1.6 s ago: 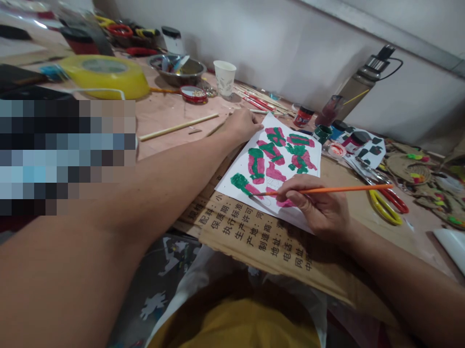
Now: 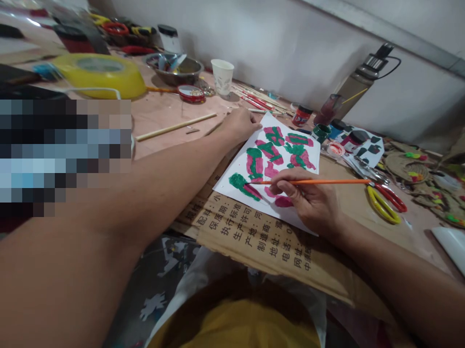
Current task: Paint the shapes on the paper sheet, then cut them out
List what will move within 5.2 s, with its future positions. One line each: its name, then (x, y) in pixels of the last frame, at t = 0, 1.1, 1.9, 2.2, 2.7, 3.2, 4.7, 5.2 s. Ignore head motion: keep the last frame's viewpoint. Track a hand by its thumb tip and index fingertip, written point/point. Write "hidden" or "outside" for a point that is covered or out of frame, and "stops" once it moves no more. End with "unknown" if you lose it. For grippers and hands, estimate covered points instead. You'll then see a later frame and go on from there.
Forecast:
orange paintbrush: (308, 182) (307, 174) (306, 174) (309, 176) (316, 175) (315, 176) (367, 115) (351, 120)
right hand: (274, 183)/(269, 191) (276, 175)/(276, 181) (276, 175)/(275, 183) (277, 177)/(277, 185) (284, 173)/(280, 184) (283, 177)/(282, 187) (348, 111)/(347, 121) (335, 118)/(337, 127)

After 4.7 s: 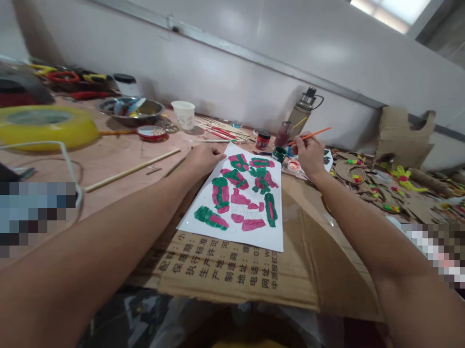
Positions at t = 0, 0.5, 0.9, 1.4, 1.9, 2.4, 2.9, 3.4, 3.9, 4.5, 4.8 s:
orange paintbrush: (307, 137) (299, 140) (283, 168) (254, 188) (252, 188) (258, 191) (256, 191) (262, 193) (268, 197) stops
right hand: (293, 135)/(294, 143) (287, 140)/(290, 147) (265, 162)/(268, 172) (233, 187)/(240, 196) (230, 190)/(238, 197) (235, 192)/(242, 199) (233, 193)/(242, 200) (239, 195)/(244, 202) (245, 199)/(251, 207) stops

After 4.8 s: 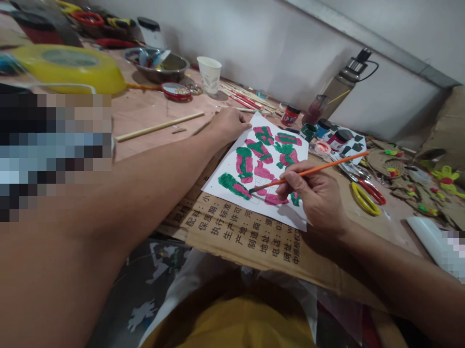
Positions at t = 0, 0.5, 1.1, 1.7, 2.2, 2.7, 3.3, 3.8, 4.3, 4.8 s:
orange paintbrush: (308, 172) (309, 176) (320, 196) (320, 203) (321, 198) (324, 196) (324, 193) (332, 206) (329, 210) (330, 211)
right hand: (282, 168)/(282, 181) (281, 173)/(282, 184) (284, 198)/(279, 203) (284, 205)/(276, 209) (285, 200)/(278, 206) (287, 197)/(278, 203) (288, 197)/(282, 204) (289, 208)/(280, 212) (287, 209)/(276, 216) (288, 212)/(279, 217)

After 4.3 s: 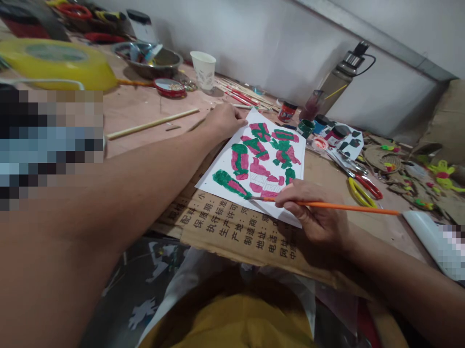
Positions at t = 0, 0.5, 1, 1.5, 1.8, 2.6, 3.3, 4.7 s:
orange paintbrush: (324, 205) (326, 206) (329, 204) (329, 208) (329, 208) (325, 204) (317, 197) (311, 187)
right hand: (282, 205)/(272, 212) (283, 207)/(274, 213) (289, 205)/(276, 212) (287, 208)/(277, 214) (289, 210)/(277, 215) (281, 208)/(269, 211) (282, 196)/(272, 201) (277, 187)/(273, 191)

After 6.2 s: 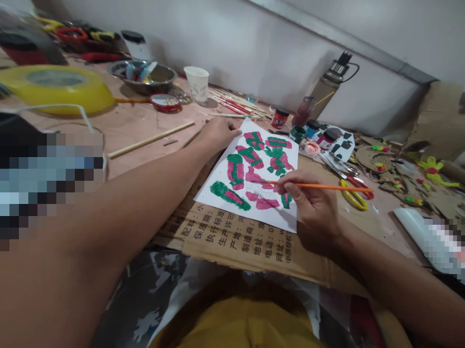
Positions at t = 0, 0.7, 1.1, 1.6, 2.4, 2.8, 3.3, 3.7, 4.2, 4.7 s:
orange paintbrush: (312, 187) (295, 190) (321, 172) (339, 126) (338, 157) (299, 183) (293, 177) (294, 172) (297, 171) (292, 171)
right hand: (283, 183)/(278, 189) (273, 190)/(267, 196) (294, 174)/(287, 182) (323, 123)/(318, 130) (311, 152)/(302, 158) (276, 184)/(268, 191) (272, 182)/(266, 191) (272, 176)/(268, 185) stops

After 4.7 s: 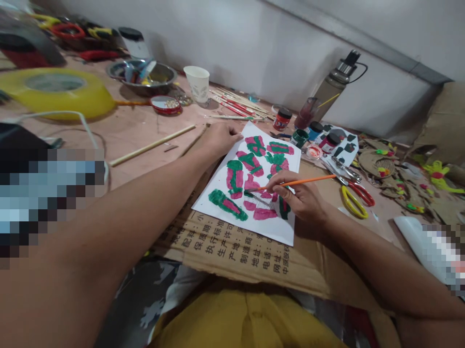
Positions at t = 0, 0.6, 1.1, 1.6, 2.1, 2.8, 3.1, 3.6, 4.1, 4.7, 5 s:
orange paintbrush: (292, 183) (298, 186) (296, 186) (307, 188) (291, 182) (292, 184) (293, 182) (299, 188) (300, 189) (297, 190) (303, 192)
right hand: (269, 187)/(266, 196) (276, 190)/(273, 199) (276, 190)/(272, 199) (282, 191)/(276, 197) (268, 187)/(264, 195) (270, 187)/(267, 195) (271, 185)/(269, 193) (274, 193)/(271, 201) (279, 195)/(275, 203) (275, 196)/(270, 204) (282, 197)/(278, 205)

